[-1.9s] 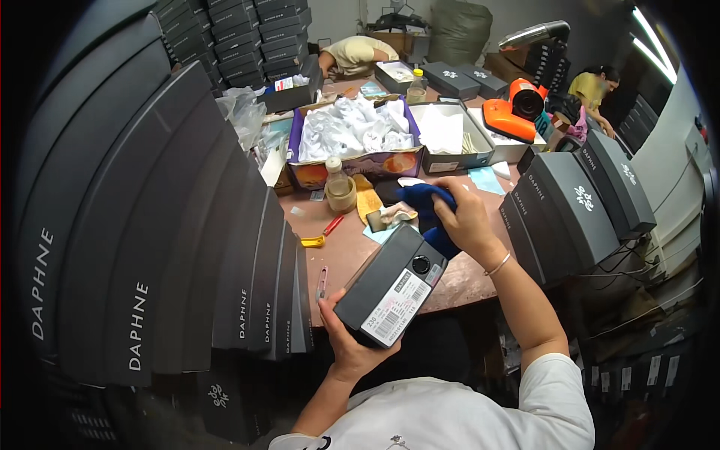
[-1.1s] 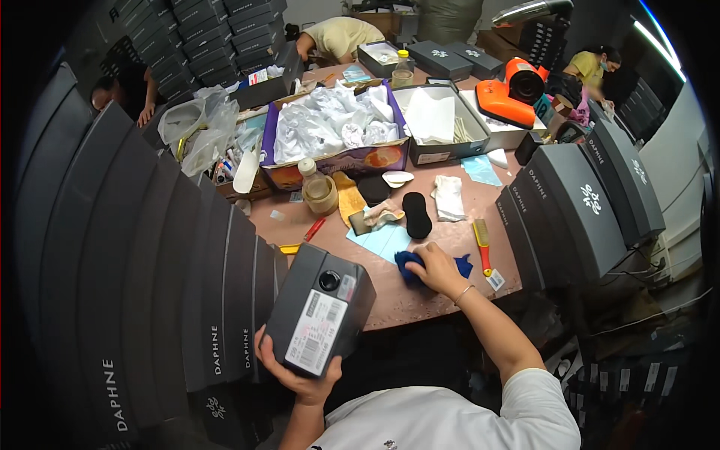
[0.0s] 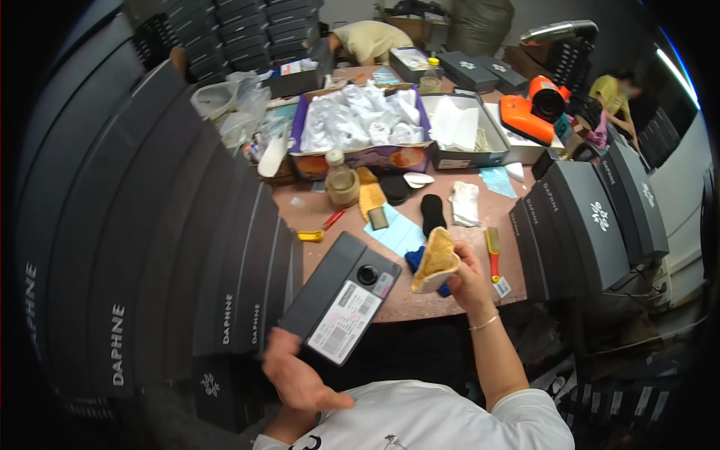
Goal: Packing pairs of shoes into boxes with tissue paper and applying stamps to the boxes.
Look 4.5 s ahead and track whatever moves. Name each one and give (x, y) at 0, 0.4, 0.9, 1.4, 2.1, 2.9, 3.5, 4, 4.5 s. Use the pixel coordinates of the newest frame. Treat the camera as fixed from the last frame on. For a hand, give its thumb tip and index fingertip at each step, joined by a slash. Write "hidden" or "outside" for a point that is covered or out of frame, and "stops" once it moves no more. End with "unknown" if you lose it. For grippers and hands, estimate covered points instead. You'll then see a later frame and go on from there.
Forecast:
stained beige rag: (435, 261) (427, 356) (406, 349) (420, 316) (348, 157) (376, 145) (369, 184) (352, 285) (329, 282)
clear plastic bottle with white cap: (340, 179) (340, 179) (340, 179) (340, 179) (340, 179) (354, 169) (341, 181) stops
left hand: (357, 405)/(306, 360) (417, 346)/(416, 325) (422, 339)/(419, 326) (362, 345)/(274, 309) (349, 343)/(279, 279) (355, 341)/(285, 277) (330, 341)/(285, 257) (308, 327)/(294, 240) (313, 332)/(295, 243)
right hand: (448, 259)/(444, 247) (448, 323)/(445, 317) (412, 360)/(415, 315) (441, 282)/(425, 270) (358, 159)/(351, 149) (379, 157)/(382, 139) (362, 157)/(363, 143) (388, 301)/(366, 285) (372, 293)/(362, 286)

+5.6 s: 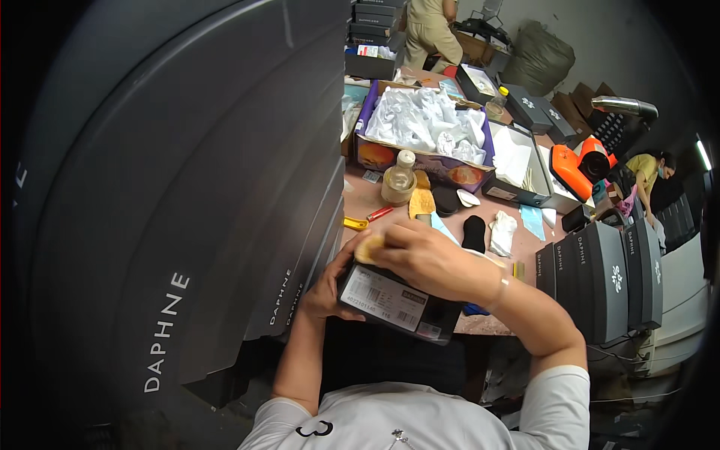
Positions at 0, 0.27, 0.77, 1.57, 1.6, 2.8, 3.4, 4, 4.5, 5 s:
dark gray shoe box with white label: (399, 297) (396, 294) (397, 293) (385, 291) (384, 290) (386, 289) (393, 291) (396, 298) (377, 273) (347, 244)
stained beige rag: (369, 249) (401, 270) (405, 276) (385, 261) (385, 259) (382, 260) (410, 277) (351, 248) (402, 165) (434, 203)
left hand: (363, 325)/(366, 236) (365, 328)/(364, 234) (357, 325)/(357, 230) (351, 319)/(352, 226) (351, 320)/(352, 226) (354, 319)/(353, 224) (358, 326)/(360, 230) (353, 318)/(354, 236) (311, 270)/(330, 219) (278, 229)/(303, 209)
right hand: (396, 271)/(379, 259) (415, 288)/(399, 275) (433, 293)/(422, 282) (422, 284)/(424, 271) (421, 283)/(423, 271) (426, 282)/(430, 273) (437, 291)/(424, 282) (380, 275)/(378, 268) (421, 172)/(430, 140) (419, 359)/(424, 349)

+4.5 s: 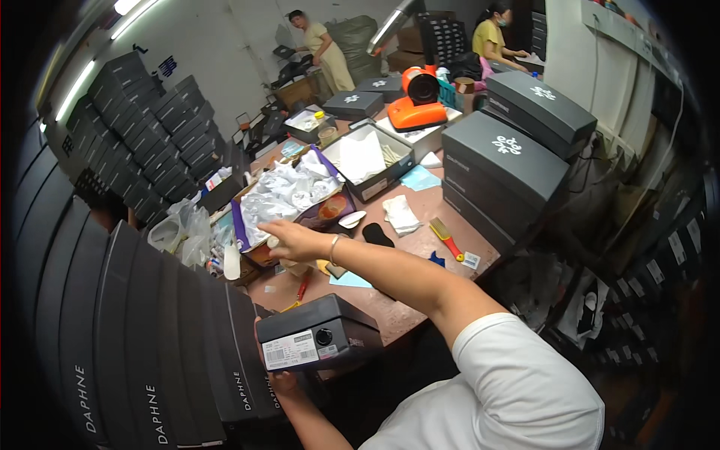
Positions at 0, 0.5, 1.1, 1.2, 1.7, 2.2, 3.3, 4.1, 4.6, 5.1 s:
dark gray shoe box with white label: (315, 335) (312, 334) (320, 334) (321, 334) (311, 343) (325, 355) (333, 375) (329, 371) (335, 378) (348, 386)
stained beige rag: (281, 250) (326, 252) stops
left hand: (266, 368)/(258, 327) (246, 358)/(253, 333) (255, 359)/(259, 336) (265, 361)/(264, 336) (295, 381)/(267, 332) (320, 396)/(272, 338) (338, 414)/(278, 358) (333, 411)/(277, 356) (290, 433)/(282, 361) (295, 370)/(313, 362)
right hand: (275, 252)/(261, 228) (429, 358)/(426, 348) (429, 354)/(425, 343) (433, 352)/(430, 341) (443, 349)/(440, 337) (425, 315)/(421, 302) (345, 336)/(330, 334) (349, 358)/(329, 329) (362, 361)/(344, 326) (377, 383)/(359, 357)

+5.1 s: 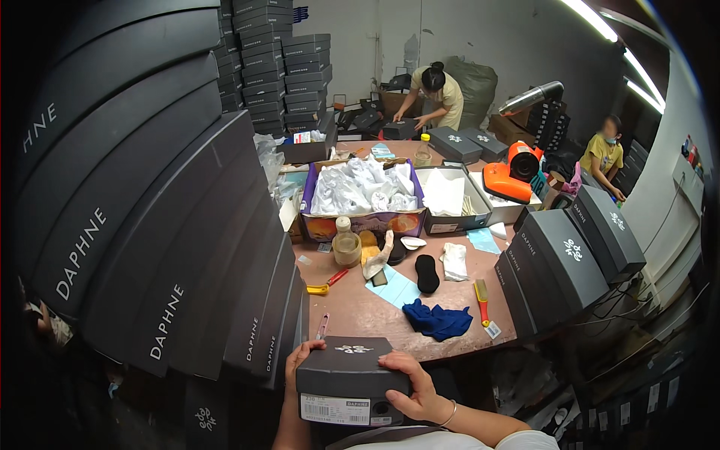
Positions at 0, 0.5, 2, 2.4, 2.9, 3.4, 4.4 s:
dark gray shoe box with white label: (351, 382) (351, 379) (345, 380) (546, 234) (617, 188) (607, 196) (607, 196)
left hand: (302, 342)/(321, 344) (304, 336)/(322, 338) (299, 355)/(328, 356) (519, 206)/(531, 200) (611, 168)/(589, 167) (546, 335)/(553, 325) (477, 368)/(479, 368)
right hand: (388, 392)/(388, 362) (391, 379)/(387, 351) (446, 375)/(439, 337) (524, 382)/(546, 344) (463, 398)/(460, 391) (477, 360)/(475, 357) unknown

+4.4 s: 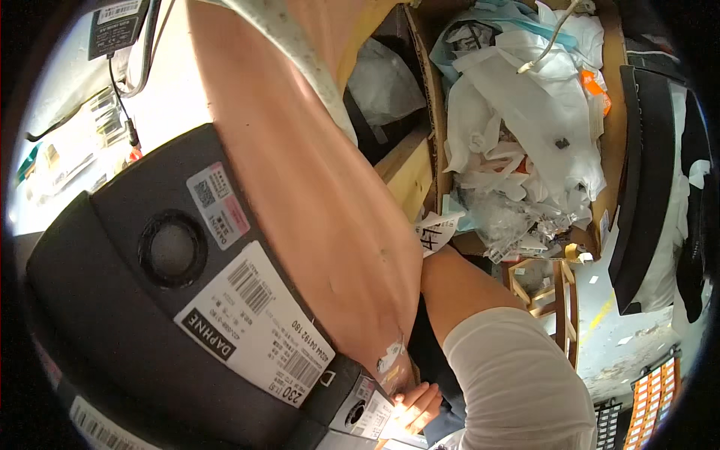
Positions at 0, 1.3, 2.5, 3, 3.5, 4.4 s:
gray box lid with DAPHNE lettering: (382, 90) (382, 90) (448, 68) (570, 146) (524, 376) (490, 368)
left hand: (436, 401)/(438, 395) (438, 390)/(429, 384) (442, 382)/(437, 379) (442, 381)/(436, 379) (465, 392)/(477, 341) (456, 393)/(456, 371)

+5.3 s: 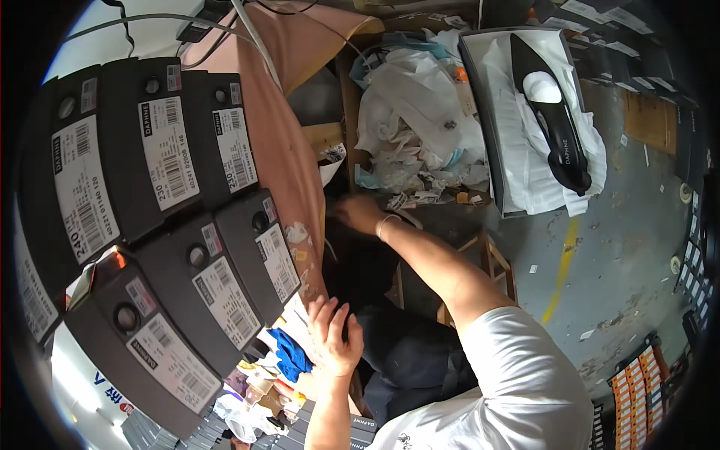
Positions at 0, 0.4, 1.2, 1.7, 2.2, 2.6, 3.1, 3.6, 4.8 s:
gray box lid with DAPHNE lettering: (334, 211) (380, 233) hidden hidden hidden hidden hidden hidden hidden
gray box lid with white flower logo: hidden hidden hidden hidden hidden hidden (402, 237) (428, 317) (213, 355)
left hand: (347, 315)/(342, 303) (342, 306)/(321, 290) (351, 311)/(336, 297) (355, 310)/(339, 296) (359, 310)/(342, 297) (351, 302)/(335, 292) (350, 297)/(330, 283) (365, 366)/(363, 338) (328, 368)/(324, 367)
right hand: (340, 219)/(337, 207) (370, 254)/(371, 239) (330, 198)/(326, 185) (308, 158)/(312, 144) (290, 161)/(298, 145) (309, 198)/(309, 183) (457, 234)/(438, 219) (528, 315)/(484, 285) (226, 357)/(229, 345)

